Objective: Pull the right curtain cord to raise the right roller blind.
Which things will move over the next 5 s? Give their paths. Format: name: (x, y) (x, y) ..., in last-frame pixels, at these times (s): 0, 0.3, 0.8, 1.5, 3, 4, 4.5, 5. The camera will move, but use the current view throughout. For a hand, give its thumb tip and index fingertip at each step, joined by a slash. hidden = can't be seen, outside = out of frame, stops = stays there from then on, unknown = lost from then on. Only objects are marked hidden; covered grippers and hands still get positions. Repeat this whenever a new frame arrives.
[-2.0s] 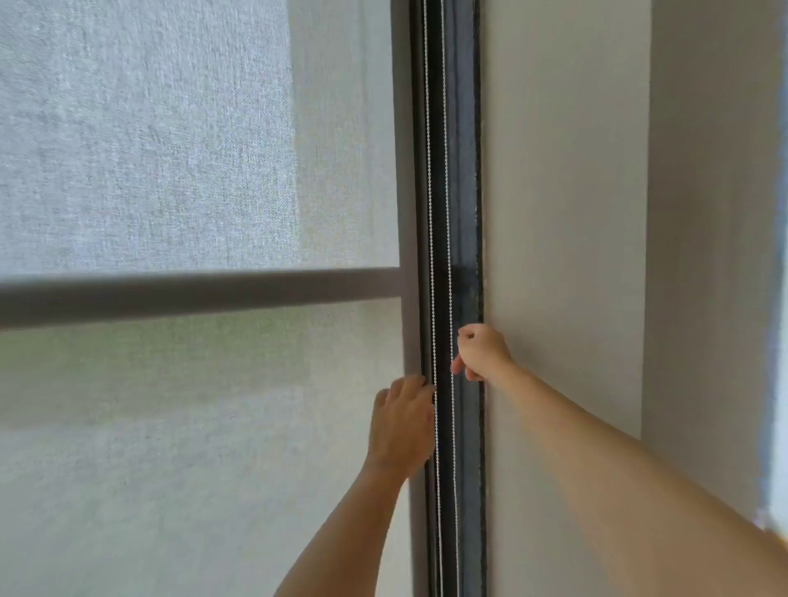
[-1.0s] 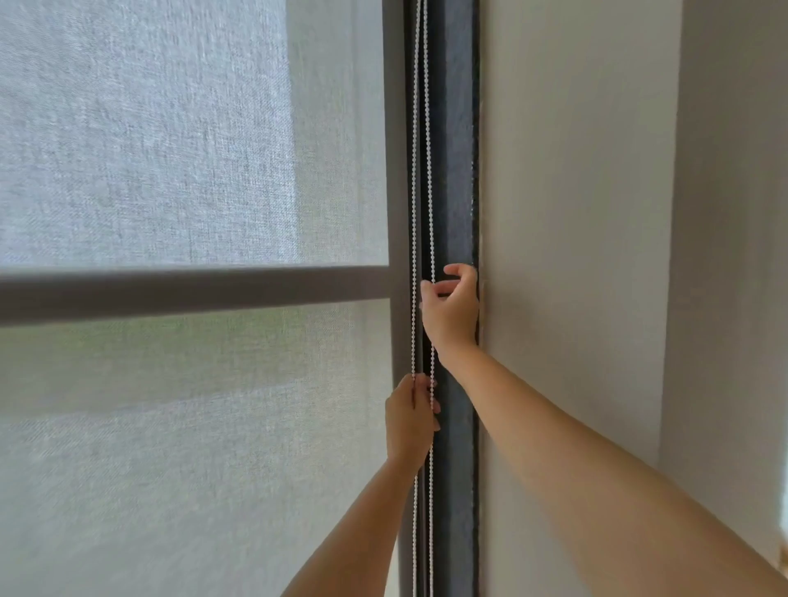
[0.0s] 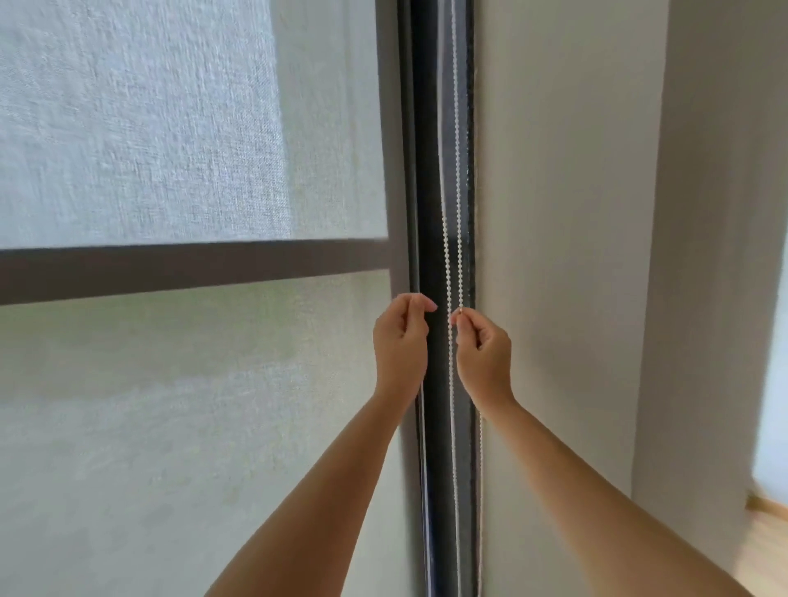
white beaded cord loop: (456, 302) (447, 307) (441, 295) (467, 303) (418, 345) (446, 352) (430, 328) (456, 330)
grey fabric roller blind: (203, 295) (203, 295) (203, 295) (203, 295) (195, 328) (214, 338) (210, 324) (202, 307)
left hand: (413, 297)/(433, 308) (427, 294)/(429, 298) (433, 272)/(454, 276) (455, 339)/(481, 354) (417, 383)/(441, 407) (454, 276)/(470, 277) (422, 351)/(444, 361) (447, 479)/(471, 493)
right hand: (463, 316)/(447, 320) (436, 317)/(418, 319) (500, 320)/(488, 331) (474, 160)/(451, 167) (444, 461)/(431, 457) (448, 407)/(431, 420) (433, 417)/(415, 409) (458, 174)/(438, 176)

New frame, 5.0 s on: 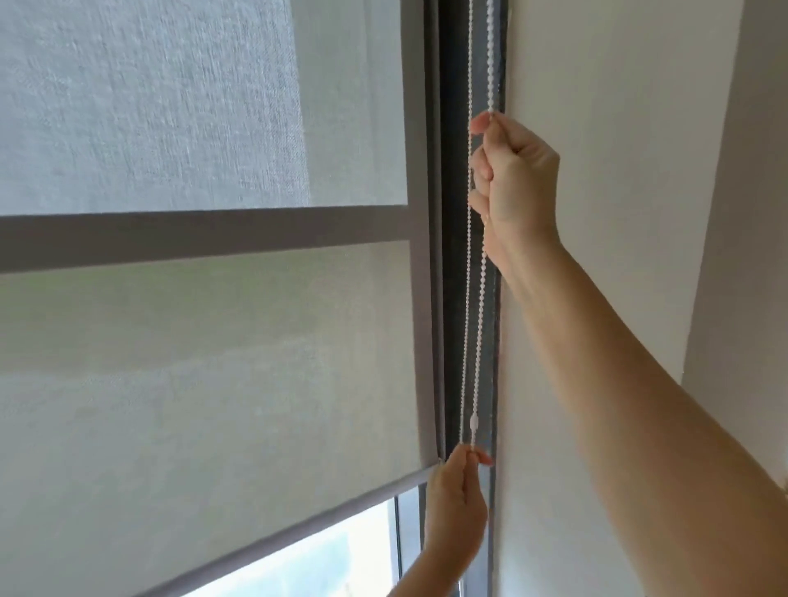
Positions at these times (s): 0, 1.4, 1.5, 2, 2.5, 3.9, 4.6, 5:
white beaded cord loop: (480, 302) (503, 295) (500, 298) (494, 313) (508, 271) (508, 265) (465, 253) hidden
grey fabric roller blind: (215, 271) (214, 188) (211, 187) (196, 138) (211, 113) (174, 77) outside outside
left hand: (467, 453)/(492, 467) (492, 411)/(520, 420) (487, 412)/(516, 423) (485, 507)/(502, 523) (498, 565)/(500, 560) unknown
right hand: (488, 128)/(465, 130) (500, 39)/(500, 28) (507, 46)/(539, 31) (489, 184)/(472, 185) (503, 265)/(489, 269) (497, 283)/(483, 284) (394, 237)/(399, 171) outside

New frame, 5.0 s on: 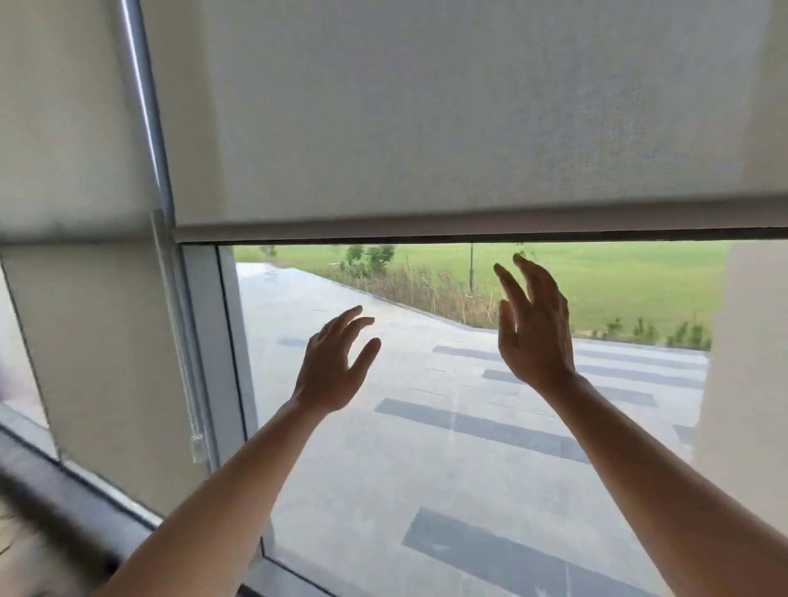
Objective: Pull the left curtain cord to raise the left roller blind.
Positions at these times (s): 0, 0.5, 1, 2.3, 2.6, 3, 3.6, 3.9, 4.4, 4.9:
beaded cord loop with clear weight: (175, 314) (175, 314) (175, 314) (72, 283) (57, 277) (51, 286) (56, 291) (43, 277) (80, 281) (96, 284)
grey fabric roller blind: (86, 246) (86, 246) (86, 246) (86, 246) (86, 246) outside outside outside (3, 266) (22, 265)
left hand: (375, 341)/(374, 322) (160, 348)/(163, 339) (147, 314)/(147, 312) (120, 289)/(130, 294) (108, 305)/(113, 311) (110, 312)/(121, 322) (91, 239)/(93, 242) (95, 272)/(94, 278) (135, 339)/(126, 347) (122, 287)/(145, 290)
right hand: (507, 305)/(501, 266) (272, 317)/(265, 289) (209, 288)/(203, 280) (136, 249)/(139, 248) (108, 216)/(111, 218) (70, 210)/(53, 213) (120, 331)/(101, 334) (146, 317)/(145, 316) (101, 195)/(89, 188) (137, 277)/(119, 275)

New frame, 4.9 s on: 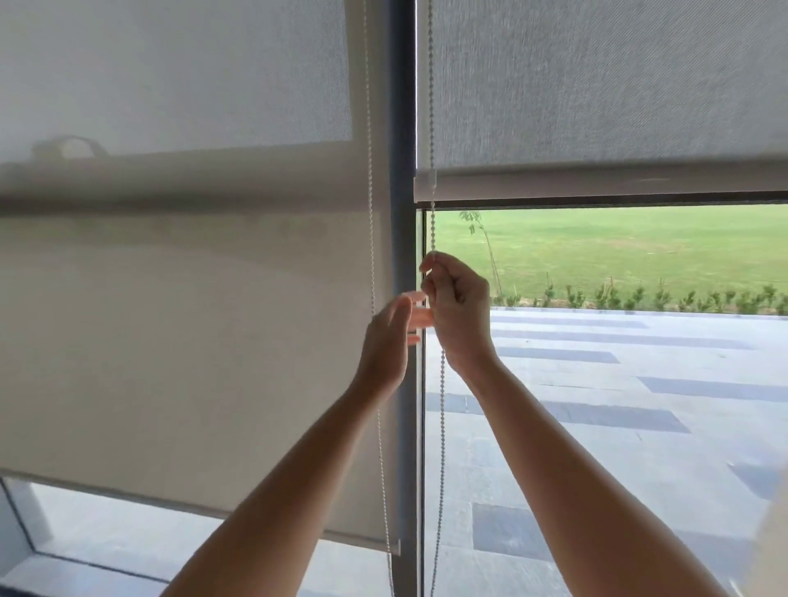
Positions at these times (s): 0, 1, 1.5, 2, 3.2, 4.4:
beaded cord loop with clear weight: (437, 295) (441, 292) (466, 289) (446, 297) (463, 283) (485, 284)
grey fabric roller blind: (197, 256) (190, 215) (198, 196) (201, 163) (190, 109) (191, 82)
left hand: (408, 296)/(427, 298) (438, 384)/(457, 401) (458, 426)/(477, 423) (438, 181)/(455, 175) (450, 445)/(472, 461) (476, 471)/(492, 486)
right hand: (439, 274)/(418, 272) (452, 93)/(423, 105) (461, 173)/(448, 171) (444, 361)/(429, 372) (460, 29)/(450, 30) (483, 111)/(465, 113)

